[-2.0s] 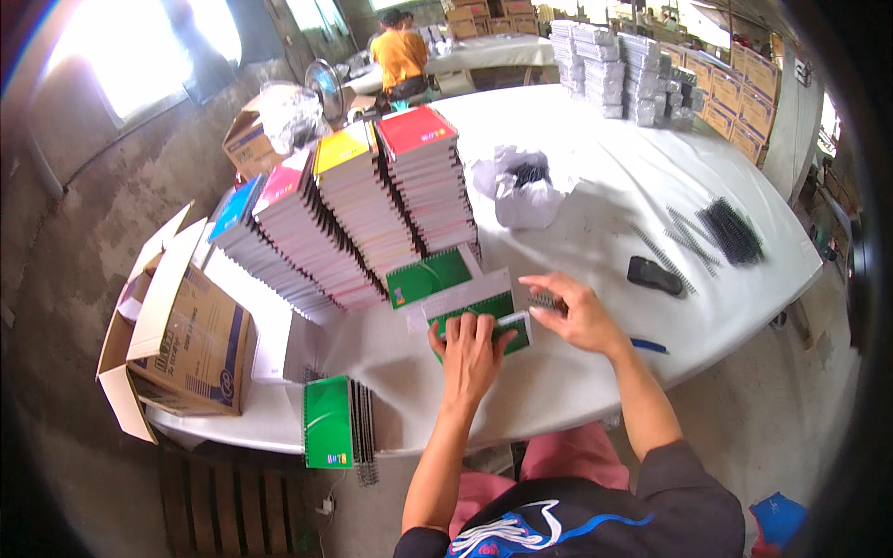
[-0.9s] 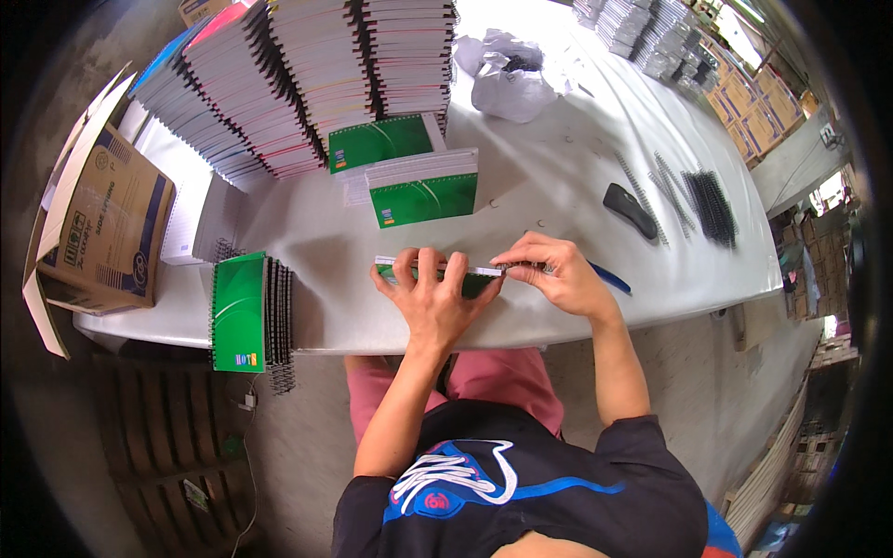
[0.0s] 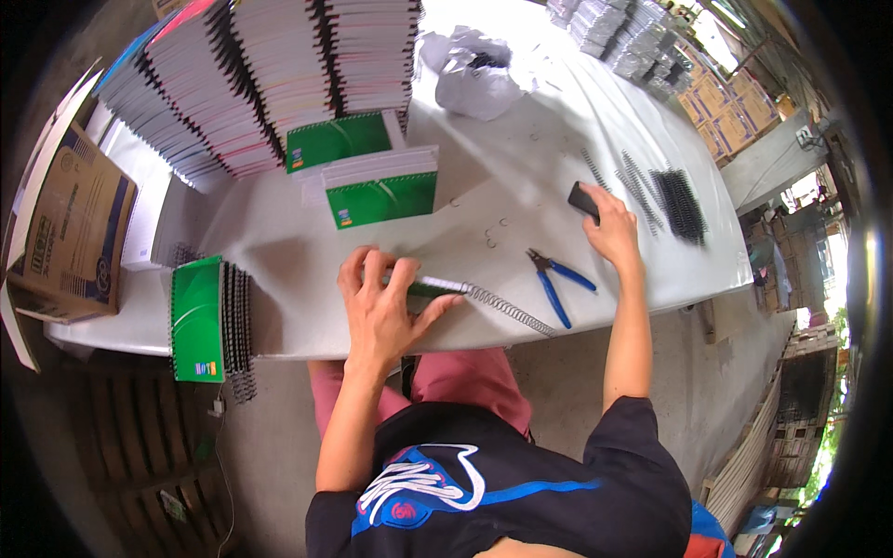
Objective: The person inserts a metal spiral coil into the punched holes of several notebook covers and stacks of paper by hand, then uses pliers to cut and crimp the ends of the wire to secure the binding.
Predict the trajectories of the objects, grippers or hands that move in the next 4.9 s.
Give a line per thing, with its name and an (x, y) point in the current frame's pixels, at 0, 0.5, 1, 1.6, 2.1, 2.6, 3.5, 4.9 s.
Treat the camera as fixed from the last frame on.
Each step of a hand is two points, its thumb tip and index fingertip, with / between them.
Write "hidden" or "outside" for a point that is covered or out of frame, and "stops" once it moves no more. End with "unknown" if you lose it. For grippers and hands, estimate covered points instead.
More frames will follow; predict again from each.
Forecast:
green notebook: (416, 286) (414, 293) (429, 294) (439, 290) (447, 302) (424, 270) (396, 241) (202, 325)
black spiral coil: (508, 310) (517, 317) (493, 304) (478, 290) (476, 292) (438, 246) (415, 232) (237, 333)
black rubber pad: (586, 202) (477, 302) (508, 273) (485, 248) (426, 281) (529, 203) stops
blue-handled pliers: (554, 280) (554, 280) (554, 280) (554, 280) (554, 280) (544, 276) (426, 348) (563, 273)
left hand: (451, 299)/(413, 273) (461, 307)/(415, 282) (458, 305)/(415, 280) (454, 298)/(404, 253) (452, 297)/(384, 245) (405, 266)/(398, 258) (405, 283)/(382, 264) (172, 376)/(181, 332)
right hand: (589, 215)/(581, 182) (525, 274)/(489, 276) (491, 284)/(466, 271) (476, 261)/(450, 250) (445, 264)/(415, 250) (548, 285)/(566, 252) (448, 334)/(420, 318) (184, 296)/(152, 266)

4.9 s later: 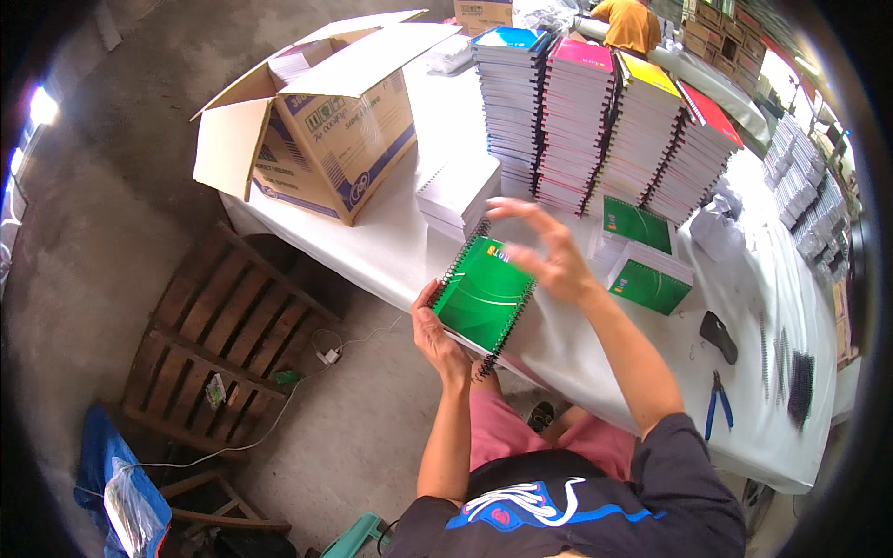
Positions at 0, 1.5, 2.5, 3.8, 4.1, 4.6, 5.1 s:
green notebook: (649, 286) (645, 287) (639, 293) (636, 309) (633, 312) (642, 281) (626, 351)
black spiral coil: (512, 318) (514, 300) stops
black spiral coil: (763, 356) (760, 352) (694, 310) (661, 320) (660, 323) (682, 305) (686, 370)
left hand: (415, 313)/(432, 284) (636, 292)/(655, 266) (637, 290)/(648, 278) (636, 309)/(635, 306) (631, 318)/(631, 314) (659, 318)/(651, 301) (657, 373)/(647, 346)
right hand: (500, 263)/(483, 221) (761, 350)/(765, 343) (693, 320)/(700, 298) (676, 314)/(677, 280) (677, 316)/(674, 283) (672, 309)/(674, 286) (682, 368)/(679, 351)

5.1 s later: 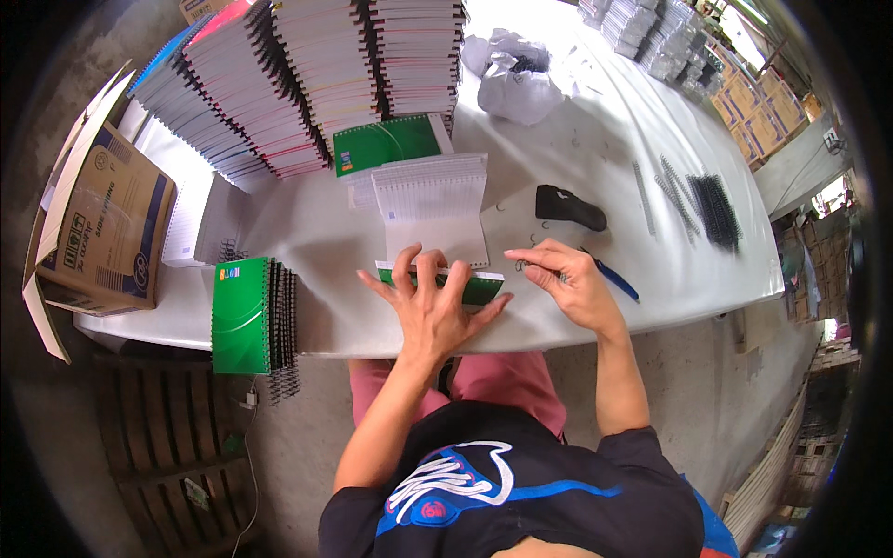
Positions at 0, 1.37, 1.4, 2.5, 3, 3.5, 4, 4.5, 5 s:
green notebook: (444, 285) (459, 291) (459, 292) (443, 286) (457, 285) (459, 284) (436, 256) (433, 245) (408, 267)
black spiral coil: (537, 269) (543, 300) (544, 300) (521, 300) (498, 285) (474, 273) (444, 247) (435, 243) (405, 248)
black rubber pad: (569, 208) (562, 201) (562, 202) (478, 276) (496, 251) (520, 179) stops
blue-handled pliers: (611, 276) (611, 276) (611, 276) (611, 276) (611, 276) (611, 276) (559, 293) (471, 311) (531, 291)
left hand: (498, 289)/(465, 269) (494, 303)/(451, 282) (494, 304)/(451, 283) (486, 296)/(439, 268) (475, 291)/(403, 245) (440, 266)/(406, 252) (436, 270)/(416, 252) (422, 280)/(408, 265) (389, 273)/(335, 262)
right hand: (523, 275)/(511, 256) (584, 216)/(569, 195) (581, 217)/(567, 196) (503, 273)/(480, 264) (480, 269)/(452, 261) (547, 211)/(545, 174) (543, 319)/(549, 276) (469, 337)/(453, 294) (526, 309)/(525, 266)

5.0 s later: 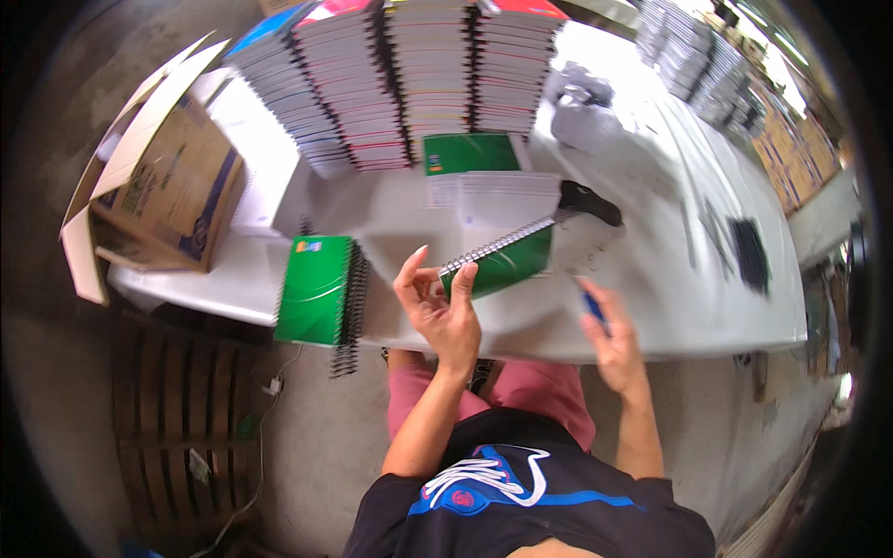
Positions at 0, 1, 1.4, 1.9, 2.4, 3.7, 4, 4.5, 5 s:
green notebook: (498, 262) (318, 285) stops
black spiral coil: (498, 244) (288, 276) (283, 285) stops
black spiral coil: (692, 234) (692, 234) (692, 234) (692, 234) (704, 210) (621, 244) (630, 257) (630, 257) (600, 250)
blue-handled pliers: (592, 303) (655, 297) stops
left hand: (473, 268)/(425, 249) (269, 327)/(261, 313) (501, 289)/(495, 242) (495, 224)/(505, 186) (497, 233)/(513, 209) (515, 275)/(518, 213) (513, 275)/(519, 211) (515, 274)/(518, 214) (506, 230)/(514, 171)
right hand: (585, 319)/(586, 282) (344, 261)/(332, 215) (540, 281)/(502, 247) (583, 198)/(601, 164) (698, 223)/(702, 206) (566, 235)/(543, 201) (572, 240)/(545, 200) (571, 236)/(543, 204) (551, 239)/(558, 165)

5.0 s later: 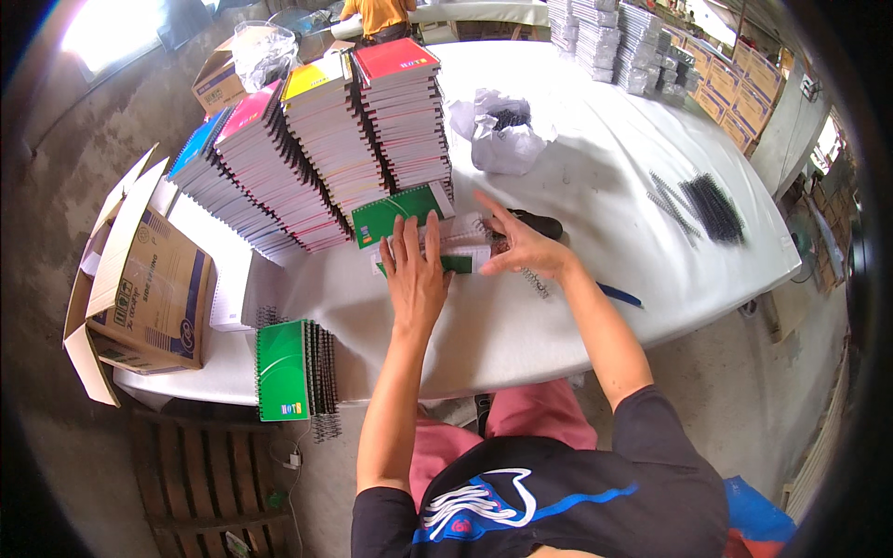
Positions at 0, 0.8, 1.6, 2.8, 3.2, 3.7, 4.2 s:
black spiral coil: (527, 273) (518, 284) (489, 277) (508, 287) (509, 292) (553, 260) (670, 320)
left hand: (451, 274)/(438, 220) (450, 288)/(438, 234) (438, 283)/(434, 246) (437, 303)/(436, 248) (442, 309)/(440, 258) (471, 279)/(442, 242) (477, 281)/(444, 247)
right hand: (488, 274)/(481, 199) (478, 274)/(486, 227) (485, 290)/(483, 254) (484, 281)/(468, 234) (488, 293)/(466, 244) (541, 256)/(538, 236) (635, 296)/(647, 290)

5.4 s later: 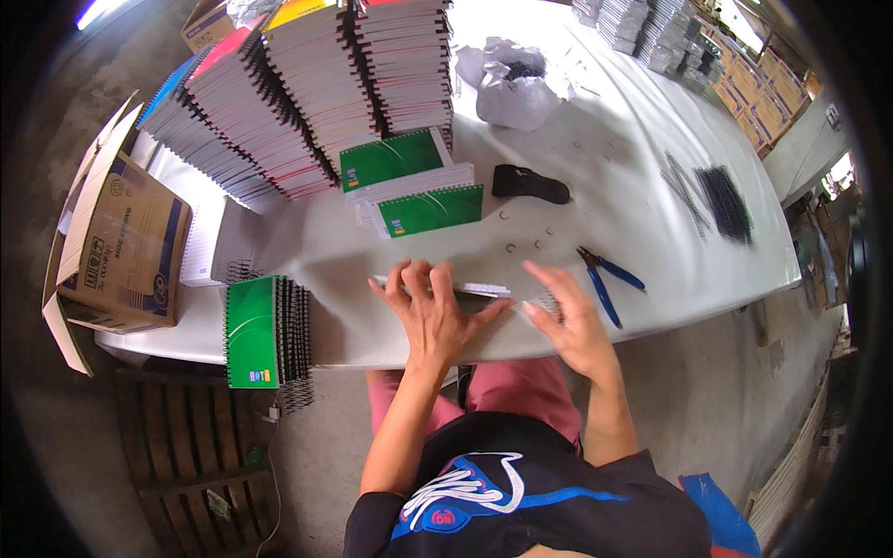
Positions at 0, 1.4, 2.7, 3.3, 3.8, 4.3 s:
green notebook: (449, 290) (449, 285) (447, 287) (455, 290) (460, 298) (466, 300)
black spiral coil: (547, 303) (536, 274) (538, 290) (525, 298) (551, 314) (547, 327)
black rubber pad: (530, 184) (530, 184) (530, 184) (530, 184) (552, 161) (536, 282)
left hand: (506, 299)/(451, 274) (503, 290)/(468, 278) (507, 302)/(475, 276) (498, 302)/(464, 282) (496, 310)/(454, 294) (505, 311)/(459, 294)
right hand: (532, 306)/(533, 262) (522, 285)/(512, 269) (536, 300)/(512, 287) (529, 303)/(508, 283) (578, 188)/(565, 165) (538, 288)/(530, 281)

